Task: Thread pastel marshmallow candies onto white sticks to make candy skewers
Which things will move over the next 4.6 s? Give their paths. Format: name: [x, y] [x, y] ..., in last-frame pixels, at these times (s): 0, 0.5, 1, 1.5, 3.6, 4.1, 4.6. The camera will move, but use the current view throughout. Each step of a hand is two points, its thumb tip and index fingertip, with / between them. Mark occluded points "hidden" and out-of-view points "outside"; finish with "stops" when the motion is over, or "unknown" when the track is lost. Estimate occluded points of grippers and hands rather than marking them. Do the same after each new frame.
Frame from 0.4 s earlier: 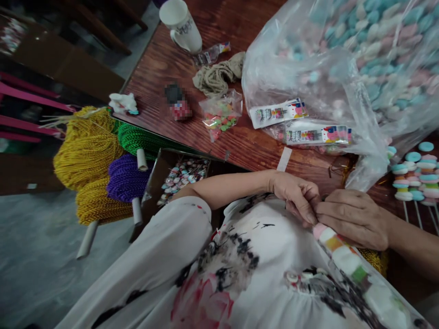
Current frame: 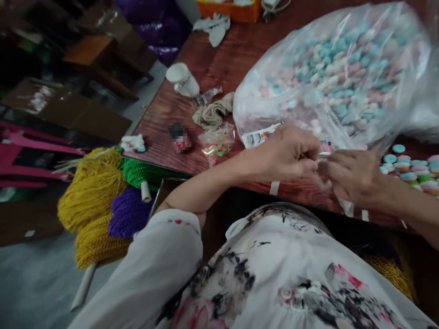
wrapped marshmallow skewer: [324, 170] [314, 144] [302, 173] [200, 203] hidden hidden hidden
clear printed candy wrapper: hidden hidden hidden hidden [300, 155] [299, 166] [304, 168]
left hand: [325, 180]/[316, 180] [322, 154]/[316, 118] [296, 181]/[297, 176] [210, 198]/[208, 198] [292, 162]/[295, 158] [293, 162]/[288, 163] [299, 173]/[292, 173]
right hand: [325, 173]/[321, 178] [321, 155]/[316, 157] [305, 176]/[308, 177] [274, 194]/[267, 190] unknown

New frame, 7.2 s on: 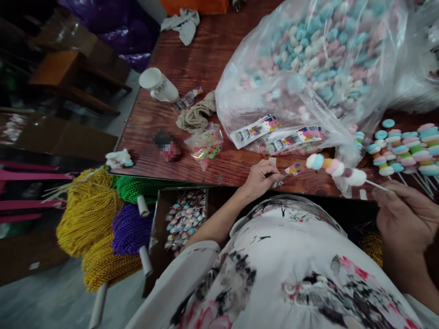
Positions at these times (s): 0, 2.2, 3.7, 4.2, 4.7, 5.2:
pastel marshmallow skewer with white end: [336, 169] [335, 174] [316, 188] [306, 184] [303, 185] [301, 189]
clear printed candy wrapper: [290, 171] [296, 175] [301, 187] [295, 182] [288, 183] [292, 189]
left hand: [285, 177]/[281, 179] [288, 184]/[278, 180] [292, 193]/[285, 190] [299, 193]/[294, 181] [287, 187]/[289, 183] [296, 195]/[294, 189]
right hand: [380, 193]/[381, 190] [375, 193]/[372, 191] [362, 198]/[354, 195] [351, 194]/[343, 191] [355, 200]/[346, 194] [348, 195]/[336, 192]

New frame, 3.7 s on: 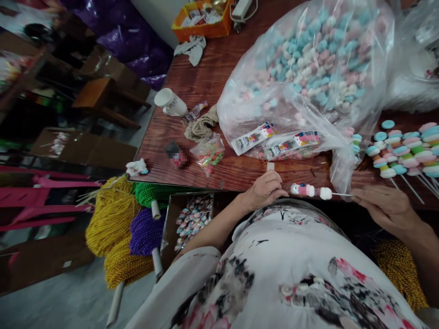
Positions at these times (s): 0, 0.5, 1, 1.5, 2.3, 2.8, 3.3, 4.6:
pastel marshmallow skewer with white end: [311, 191] [302, 187] [299, 188] [297, 192] [298, 188] [300, 181] [299, 187] [292, 181]
clear printed candy wrapper: [296, 190] [291, 186] [286, 187] [289, 192] [292, 189] [292, 189] [291, 189] [289, 183]
left hand: [288, 196]/[281, 194] [296, 196]/[291, 184] [284, 190]/[286, 186] [293, 198]/[291, 193] [302, 201]/[295, 192] [298, 190]/[298, 182] [298, 210]/[298, 191] [301, 206]/[298, 181]
right hand: [358, 201]/[348, 198] [346, 197]/[337, 193] [350, 203]/[339, 197] [342, 198]/[329, 195] [338, 185]/[333, 192] [325, 172]/[329, 179] [332, 176]/[326, 180] [323, 176]/[314, 181]

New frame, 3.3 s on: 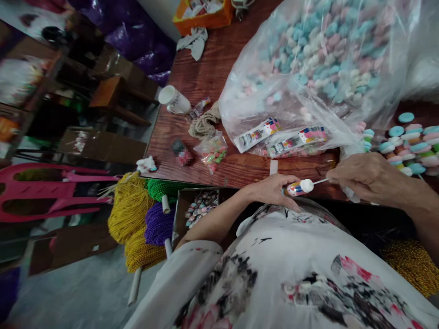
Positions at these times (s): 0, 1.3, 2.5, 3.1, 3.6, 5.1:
pastel marshmallow skewer with white end: [302, 187] [295, 181] [293, 183] [299, 192] [301, 189] hidden
left hand: [300, 211]/[301, 190] [303, 207]/[301, 181] [290, 188]/[287, 186] [306, 209]/[300, 201] [307, 185]/[303, 190] [295, 195]/[292, 196]
right hand: [338, 177]/[331, 181] [327, 177]/[318, 182] [328, 182]/[327, 191] [315, 188]/[313, 195] [319, 179]/[317, 187] [305, 192]/[304, 198]

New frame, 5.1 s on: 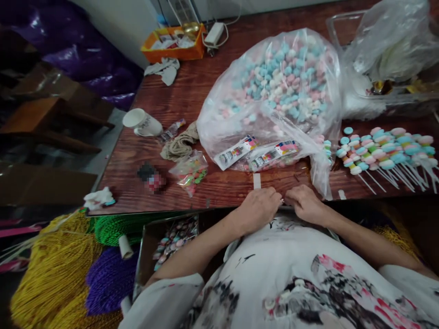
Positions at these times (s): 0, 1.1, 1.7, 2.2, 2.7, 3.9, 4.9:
pastel marshmallow skewer with white end: hidden [266, 191] [263, 192] [266, 196] [265, 200] [287, 190] [293, 192]
clear printed candy wrapper: hidden [265, 194] [261, 194] [265, 199] [264, 203] [285, 193] [292, 193]
gold twist tie: hidden hidden hidden [298, 171] [290, 168] [290, 180] [290, 187]
left hand: [282, 203]/[279, 205] [271, 186]/[271, 188] [268, 181]/[267, 187] [272, 185]/[271, 191] [272, 187]/[272, 191] [291, 184]/[292, 186] [298, 194]/[294, 199]
right hand: [289, 200]/[289, 206] [298, 178]/[299, 180] [299, 180]/[298, 179] [307, 177]/[305, 180] [295, 169]/[295, 172] [298, 189]/[289, 187] [296, 194]/[297, 195]

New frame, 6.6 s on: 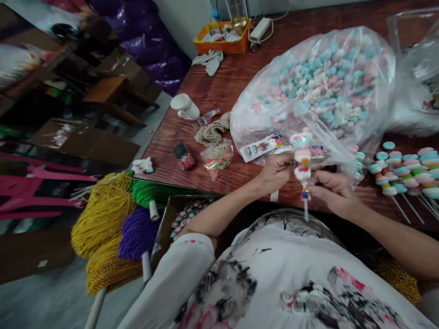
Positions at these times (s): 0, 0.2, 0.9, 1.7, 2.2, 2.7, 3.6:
pastel marshmallow skewer with white end: [303, 163] [302, 200] [243, 213] hidden hidden hidden hidden
clear printed candy wrapper: [303, 161] [301, 204] hidden hidden hidden hidden hidden
pastel marshmallow skewer: hidden hidden hidden [384, 178] [386, 179] [368, 172] [334, 159]
clear printed candy wrapper: hidden hidden hidden [310, 150] [307, 150] [293, 152] [333, 199]
right hand: [310, 183]/[311, 189] [309, 180]/[303, 182] [274, 202]/[274, 203] [435, 198]/[430, 197] [405, 206]/[402, 204] unknown

